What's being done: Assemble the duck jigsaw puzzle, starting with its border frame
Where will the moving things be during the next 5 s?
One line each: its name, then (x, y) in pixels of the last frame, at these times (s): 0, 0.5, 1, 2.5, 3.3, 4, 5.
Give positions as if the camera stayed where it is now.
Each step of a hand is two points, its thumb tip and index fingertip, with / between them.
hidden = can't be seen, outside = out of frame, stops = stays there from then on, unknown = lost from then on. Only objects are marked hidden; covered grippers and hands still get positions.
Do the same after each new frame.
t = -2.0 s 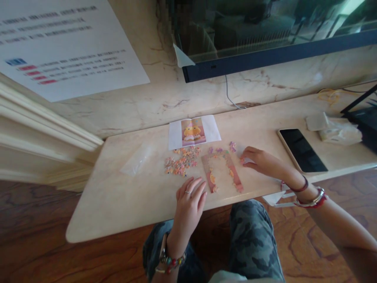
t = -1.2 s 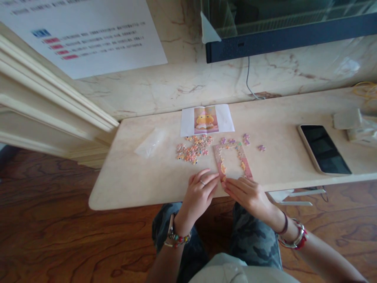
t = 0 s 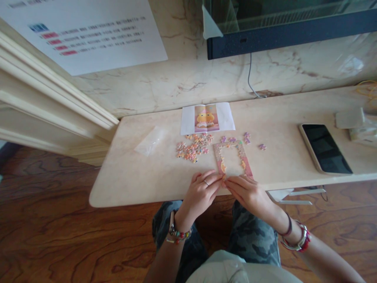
purple puzzle piece: (247, 141) (247, 141) (247, 141) (247, 141) (247, 141) (247, 141) (253, 148)
purple puzzle piece: (262, 146) (262, 146) (262, 146) (263, 153) (263, 156) (261, 168) (261, 156)
left hand: (218, 187)/(226, 181) (214, 190)/(225, 184) (215, 187)/(225, 185) (219, 176)/(220, 161) (217, 169)/(216, 151) (217, 181)/(219, 171) (218, 181)/(222, 171)
right hand: (232, 189)/(225, 186) (231, 189)/(225, 185) (253, 179)/(247, 174) (265, 160)/(258, 153) (261, 153)/(253, 143) (263, 171)/(260, 172) (256, 152)/(254, 150)

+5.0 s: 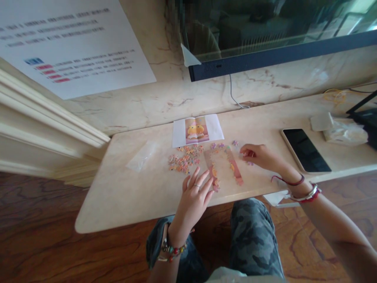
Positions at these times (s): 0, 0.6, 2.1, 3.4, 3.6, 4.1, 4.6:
purple puzzle piece: (242, 155) (241, 179) (219, 194) stops
purple puzzle piece: (213, 146) (213, 146) (213, 146) (213, 146) (210, 144) (224, 180) (232, 144)
left hand: (210, 191)/(214, 181) (216, 191)/(220, 183) (204, 200)/(220, 194) (205, 194)/(215, 187) (210, 198)/(219, 191) (212, 201)/(222, 194) (210, 201)/(220, 193)
right hand: (244, 159)/(243, 157) (246, 184)/(243, 178) (222, 194)/(220, 197) (221, 144)/(217, 143) (215, 146)/(212, 146) (227, 178)/(228, 181) (235, 145)/(233, 147)

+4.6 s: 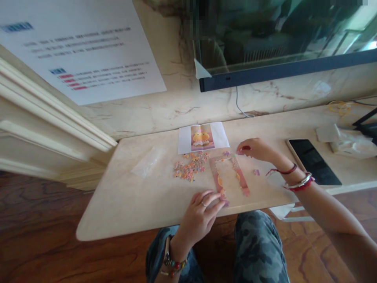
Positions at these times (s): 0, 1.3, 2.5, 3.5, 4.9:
purple puzzle piece: (239, 152) (235, 200) (232, 201) (232, 202) hidden
purple puzzle piece: (256, 172) (256, 172) (256, 172) (257, 171) (245, 192)
left hand: (216, 211)/(227, 202) (221, 211)/(230, 205) (221, 212)/(233, 203) (225, 203)/(231, 198) (227, 209)/(234, 203)
right hand: (242, 153)/(239, 155) (238, 202)/(233, 198) (235, 199)/(234, 204) (259, 173)/(257, 174) (250, 191)/(247, 190)

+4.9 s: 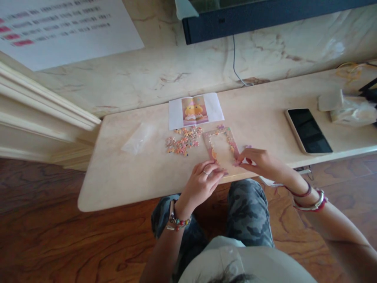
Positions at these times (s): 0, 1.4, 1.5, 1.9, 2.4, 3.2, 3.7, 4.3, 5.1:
purple puzzle piece: (247, 147) (247, 146) (247, 147) (247, 152) (239, 161) (236, 168) (236, 168) (235, 169) hidden
purple puzzle piece: (237, 164) (232, 170) hidden hidden hidden hidden hidden hidden hidden
left hand: (219, 179)/(226, 173) (229, 177)/(230, 176) (228, 178)/(234, 173) (229, 179)/(235, 173) (229, 176)/(234, 172) (230, 179)/(237, 173) stops
right hand: (242, 162)/(239, 162) (250, 149)/(248, 151) (250, 149)/(247, 149) (250, 150)/(247, 152) (245, 166)/(242, 165) (240, 166)/(237, 169) (238, 166)/(236, 169) (241, 177)/(234, 171) (246, 156)/(238, 150)

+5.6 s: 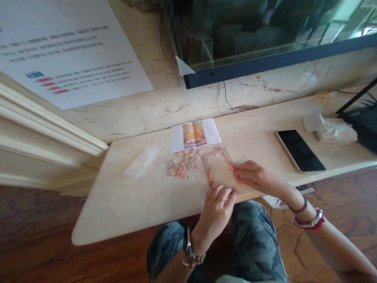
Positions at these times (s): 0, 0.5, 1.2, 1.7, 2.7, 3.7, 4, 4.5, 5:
purple puzzle piece: (217, 149) (219, 145) (219, 145) (240, 186) (243, 186) (242, 186) stops
left hand: (232, 202)/(238, 193) (232, 204)/(237, 193) (234, 205)/(238, 194) (235, 204)/(242, 192) (238, 202)/(246, 190) (238, 204)/(244, 190) (237, 204)/(243, 190) (238, 194)/(240, 182) (236, 195)/(239, 183)
right hand: (242, 182)/(235, 181) (218, 145)/(218, 145) (220, 146)/(219, 146) (243, 186)/(241, 191) (245, 184)/(236, 184) (240, 180)/(235, 179) (242, 182)/(235, 181) (246, 190)/(243, 190) (243, 190)/(243, 189)

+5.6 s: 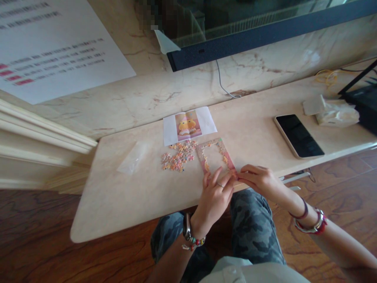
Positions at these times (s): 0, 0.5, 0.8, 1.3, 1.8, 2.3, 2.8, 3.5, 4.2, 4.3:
puzzle border frame: (216, 159) (216, 159) (216, 159) (218, 165) stops
left hand: (232, 189)/(237, 179) (232, 189)/(236, 178) (224, 183)/(227, 170) (208, 173)/(201, 149) (210, 173)/(204, 153) (205, 172)/(203, 155) (169, 160)/(172, 151) (180, 160)/(183, 151) (165, 170)/(165, 158) (165, 173)/(164, 161)
right hand: (241, 180)/(237, 180) (241, 182)/(236, 178) (240, 180)/(231, 174) (232, 172)/(218, 148) (233, 171)/(219, 149) (232, 169)/(218, 148) (185, 149)/(182, 150) (191, 150)/(182, 152) (214, 178)/(206, 161) (214, 178)/(206, 161)

